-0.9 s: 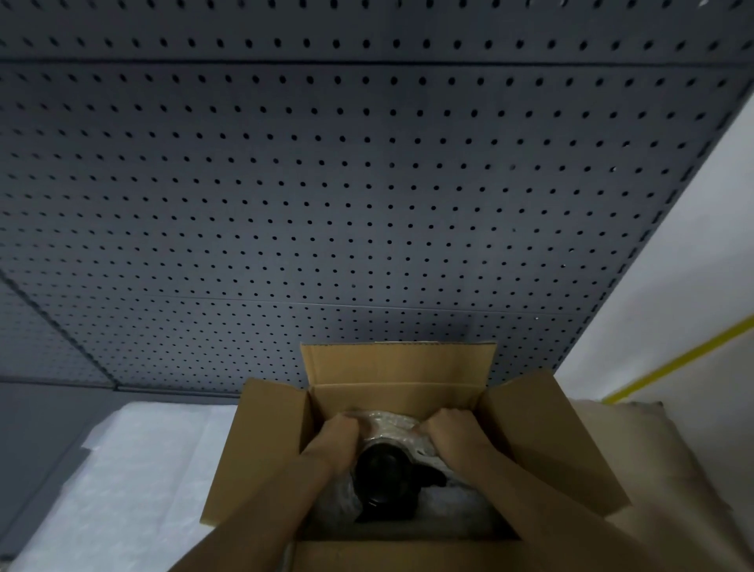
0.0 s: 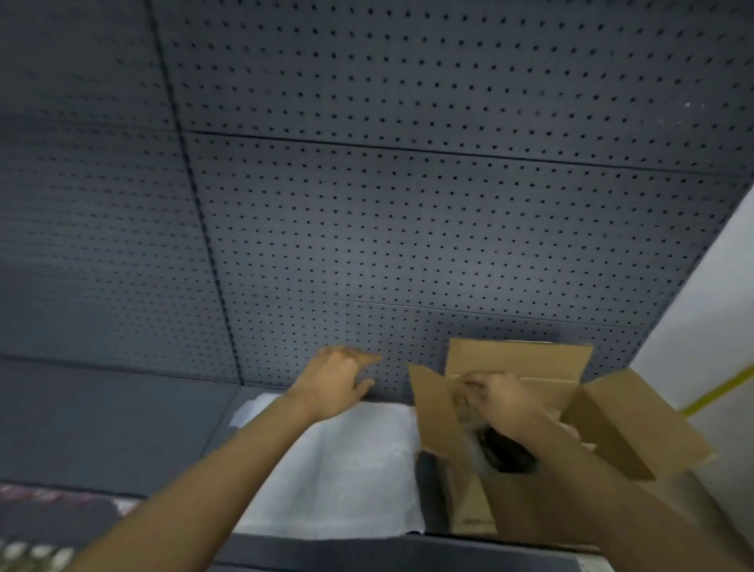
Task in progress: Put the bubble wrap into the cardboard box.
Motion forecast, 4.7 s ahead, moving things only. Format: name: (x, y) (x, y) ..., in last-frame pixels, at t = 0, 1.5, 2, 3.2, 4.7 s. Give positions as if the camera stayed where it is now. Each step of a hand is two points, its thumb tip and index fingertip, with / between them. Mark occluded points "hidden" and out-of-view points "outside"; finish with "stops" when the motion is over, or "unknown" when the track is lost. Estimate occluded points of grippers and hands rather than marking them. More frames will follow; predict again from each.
white bubble wrap sheet: (336, 469) (307, 474) (332, 469) (294, 458) (571, 430)
left hand: (374, 377)/(383, 347) (169, 456)/(191, 440) (213, 372)/(231, 361) (264, 400)/(268, 373) (455, 402)/(477, 413)
right hand: (467, 389)/(460, 379) (209, 570)/(218, 542) (336, 512)/(359, 524) (408, 485)/(423, 487) (642, 435)/(640, 437)

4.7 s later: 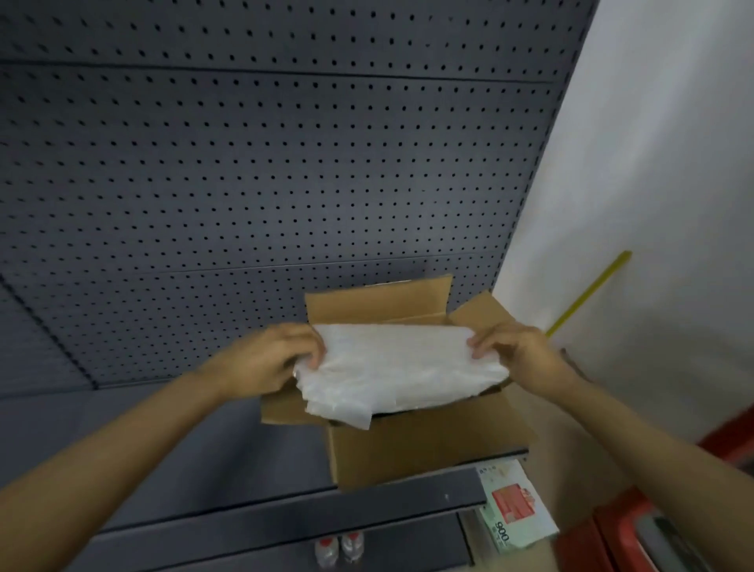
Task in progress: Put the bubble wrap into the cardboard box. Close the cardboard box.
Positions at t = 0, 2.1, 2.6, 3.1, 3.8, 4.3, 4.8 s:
white bubble wrap sheet: (398, 368) (434, 324) (434, 324) (434, 324) (434, 324) (434, 324) hidden
brown cardboard box: (406, 401) (404, 387) (405, 382) (405, 377) (401, 382) stops
left hand: (295, 363)/(314, 370) (307, 345)/(301, 355) unknown
right hand: (476, 355)/(476, 357) (490, 313)/(486, 307) unknown

